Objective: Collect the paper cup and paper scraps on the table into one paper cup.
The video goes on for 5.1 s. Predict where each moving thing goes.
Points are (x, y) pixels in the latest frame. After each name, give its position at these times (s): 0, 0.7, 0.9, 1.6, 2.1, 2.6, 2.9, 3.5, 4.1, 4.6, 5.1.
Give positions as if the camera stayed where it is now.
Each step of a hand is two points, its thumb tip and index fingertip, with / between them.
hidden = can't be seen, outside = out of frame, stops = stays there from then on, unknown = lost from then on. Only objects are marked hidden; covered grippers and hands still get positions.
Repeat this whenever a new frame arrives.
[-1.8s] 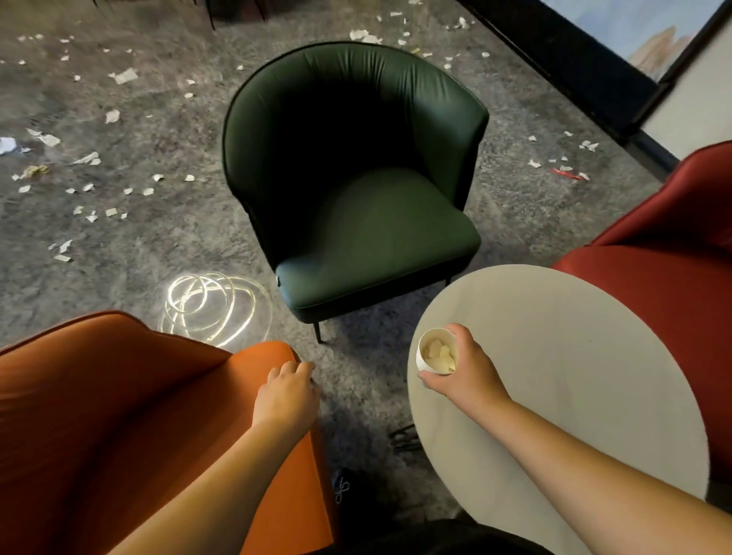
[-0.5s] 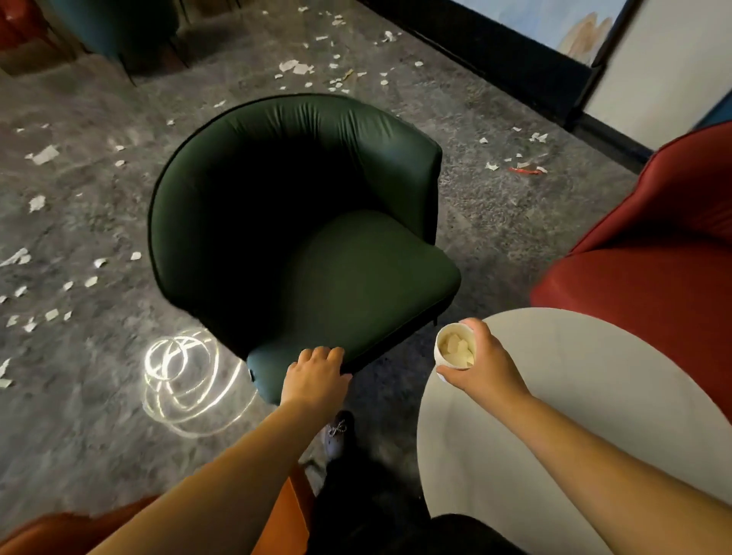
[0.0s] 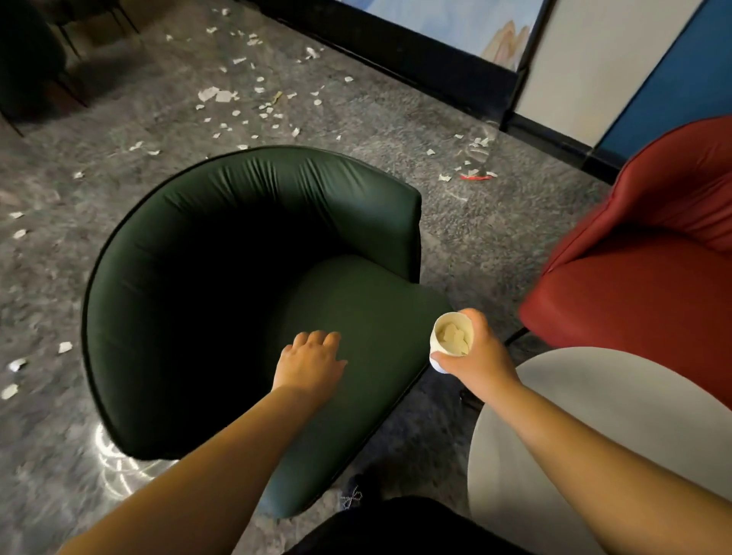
white paper cup holding scraps: (452, 336) (451, 193) (455, 169) (463, 154) (458, 102) (457, 72) (419, 56) (321, 17) outside outside outside
left hand: (346, 351)/(337, 323) (383, 221)/(372, 201) (386, 196)/(375, 180) (399, 162)/(391, 149) (415, 122)/(401, 118) (410, 92)/(397, 90) (378, 83)/(365, 80) (283, 49)/(272, 48) (197, 20)/(186, 23) (116, 21)/(106, 26) (45, 19)/(36, 23)
right hand: (433, 354)/(454, 315) (437, 211)/(449, 181) (443, 185)/(454, 158) (450, 164)/(465, 140) (456, 112)/(453, 94) (453, 82)/(449, 64) (417, 66)/(413, 48) (320, 25)/(316, 11) outside outside outside

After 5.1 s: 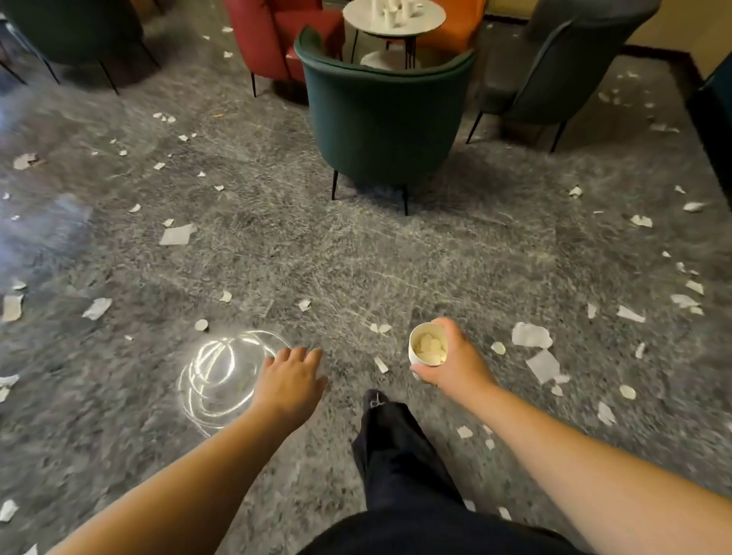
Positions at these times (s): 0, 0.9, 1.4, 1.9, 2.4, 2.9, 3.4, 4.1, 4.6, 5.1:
white paper cup holding scraps: (429, 346) (398, 152) (461, 120) (538, 82) (570, 36) (561, 9) outside outside outside outside
left hand: (328, 372)/(321, 345) (329, 152)/(329, 141) (407, 112)/(409, 105) (492, 71)/(494, 65) (523, 37)/(524, 34) (516, 15)/(513, 11) (480, 2)/outside outside outside (398, 16)/(389, 13)
right hand: (411, 366)/(431, 323) (383, 158)/(406, 138) (445, 124)/(471, 113) (523, 83)/(547, 74) (556, 40)/(576, 31) (552, 13)/(562, 3) outside outside outside outside

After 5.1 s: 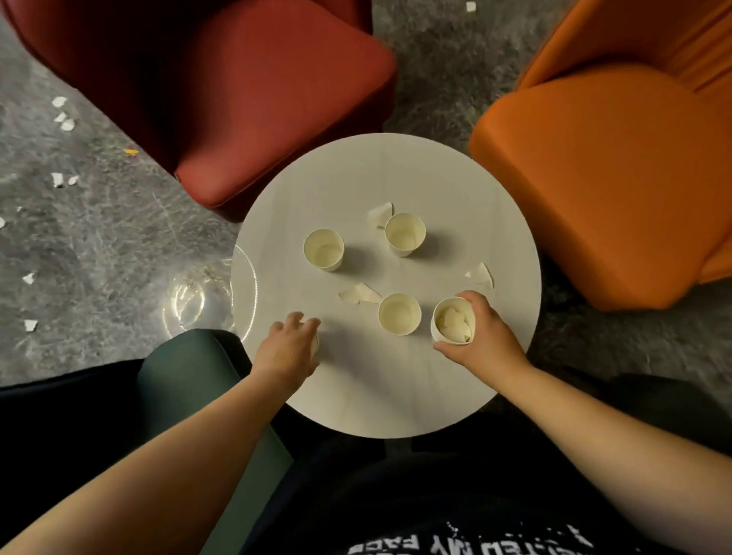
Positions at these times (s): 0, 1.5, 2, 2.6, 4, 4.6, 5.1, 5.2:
white paper cup holding scraps: (454, 322) (446, 307) (456, 250) (416, 235) (447, 279) (432, 296) stops
empty paper cup: (312, 342) (409, 233) (416, 223) hidden hidden hidden hidden hidden
empty paper cup: (324, 249) (407, 247) hidden hidden hidden hidden hidden hidden
empty paper cup: (399, 314) (399, 314) (399, 314) (381, 319) (409, 294) hidden hidden hidden
long torn paper scrap: (359, 294) (359, 294) (359, 294) (359, 294) (359, 294) (360, 292) (376, 269) (385, 255)
left hand: (318, 357)/(316, 311) (409, 267)/(412, 207) (372, 272)/(366, 240) (365, 308)/(369, 301) (399, 289)/(412, 287) (351, 298)/(344, 281) (353, 274)/(353, 275) (362, 260)/(363, 260)
right hand: (430, 345)/(454, 298) (420, 324)/(452, 287) (422, 263)/(469, 223) (398, 256)/(424, 216) (422, 300)/(452, 249) (412, 316)/(437, 272) stops

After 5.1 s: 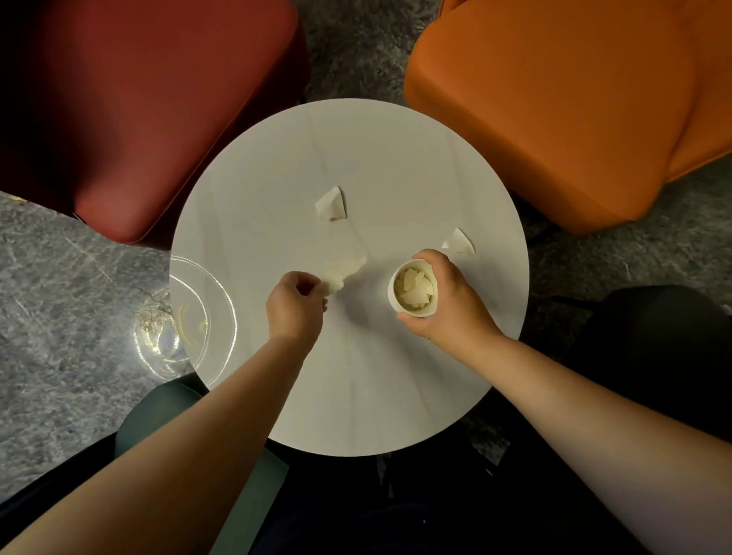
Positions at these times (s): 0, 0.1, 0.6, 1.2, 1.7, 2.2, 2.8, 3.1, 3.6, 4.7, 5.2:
white paper cup holding scraps: (413, 288) (413, 288) (415, 282) (412, 275) (416, 264) (427, 259) (454, 274) (464, 270) (516, 285) (519, 269) (578, 229)
long torn paper scrap: (342, 272) (348, 256) (419, 278) (419, 273) (421, 255) (438, 250) hidden hidden hidden hidden hidden
folded paper scrap: (331, 205) (331, 205) (331, 205) (331, 205) (333, 199) (393, 193) (442, 248) (464, 272) (512, 287) hidden hidden
triangular paper scrap: (457, 241) (457, 241) (457, 241) (457, 241) (457, 241) (457, 241) (457, 241) (457, 241) (463, 240) (520, 270) (575, 227)
left hand: (318, 286)/(318, 287) (323, 269)/(323, 271) (391, 279)/(397, 265) (349, 247)/(369, 235) (336, 211)/(325, 198) (387, 200)/(403, 189) (429, 272)/(436, 272) (449, 264)/(458, 254) (462, 250)/(460, 229) (483, 276)/(526, 249) (456, 252)/(434, 221)
right hand: (398, 317)/(414, 260) (397, 316)/(412, 259) (389, 309)/(409, 248) (387, 305)/(414, 247) (393, 295)/(419, 241) (401, 287)/(428, 234) (427, 296)/(439, 251) (435, 294)/(458, 246) (490, 312)/(518, 261) (489, 304)/(510, 244) (547, 267)/(587, 206)

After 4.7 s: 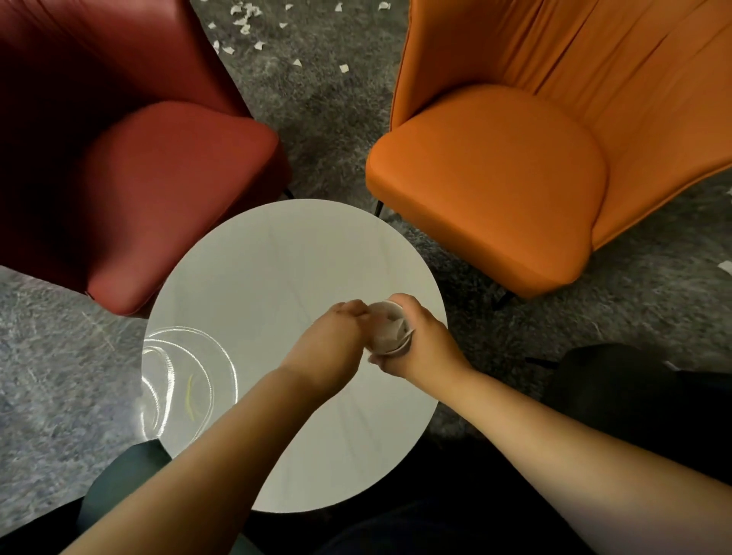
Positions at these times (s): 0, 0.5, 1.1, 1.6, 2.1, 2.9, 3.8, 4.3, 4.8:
white paper cup holding scraps: (389, 328) (430, 296) (498, 186) (504, 141) (500, 24) outside outside outside outside
triangular paper scrap: (388, 330) (429, 295) hidden hidden hidden hidden hidden hidden hidden
left hand: (357, 334)/(391, 312) (346, 316)/(334, 292) (396, 258)/(375, 249) (402, 210)/(380, 204) (404, 93)/(386, 87) outside outside outside outside
right hand: (367, 357)/(380, 309) (410, 327)/(435, 279) (494, 215)/(492, 169) (493, 167)/(501, 119) (490, 52)/(497, 9) outside outside outside outside

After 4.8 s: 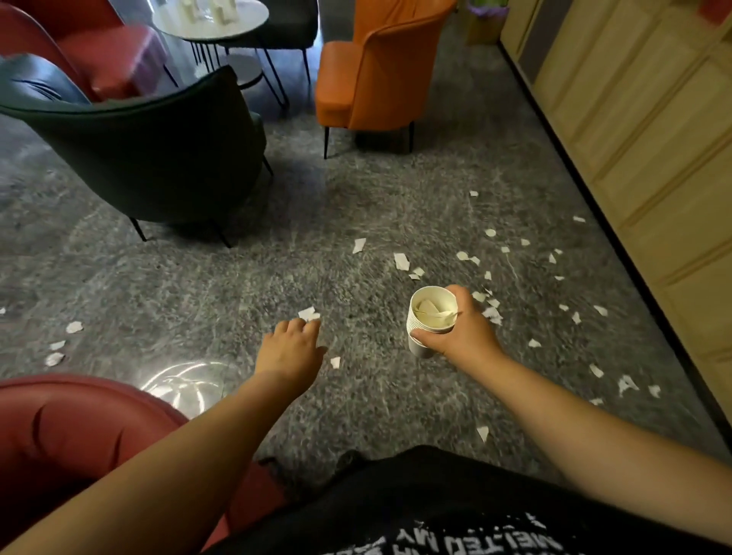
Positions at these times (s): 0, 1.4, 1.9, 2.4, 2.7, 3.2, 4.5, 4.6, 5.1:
white paper cup holding scraps: (433, 311) (345, 53) (323, 15) (309, 3) outside outside outside outside outside
empty paper cup: (217, 14) (217, 14) (217, 14) (217, 14) (217, 14) (217, 14) (220, 13) (217, 8) outside
left hand: (324, 337)/(315, 310) (301, 85)/(295, 79) (291, 41)/(284, 35) (279, 25)/(271, 21) (259, 13)/(254, 11) outside (221, 12)/(217, 5) (217, 6)/(212, 0) outside
right hand: (408, 329)/(436, 288) (334, 61)/(346, 44) (314, 25)/(323, 10) (301, 8)/outside outside outside outside outside outside

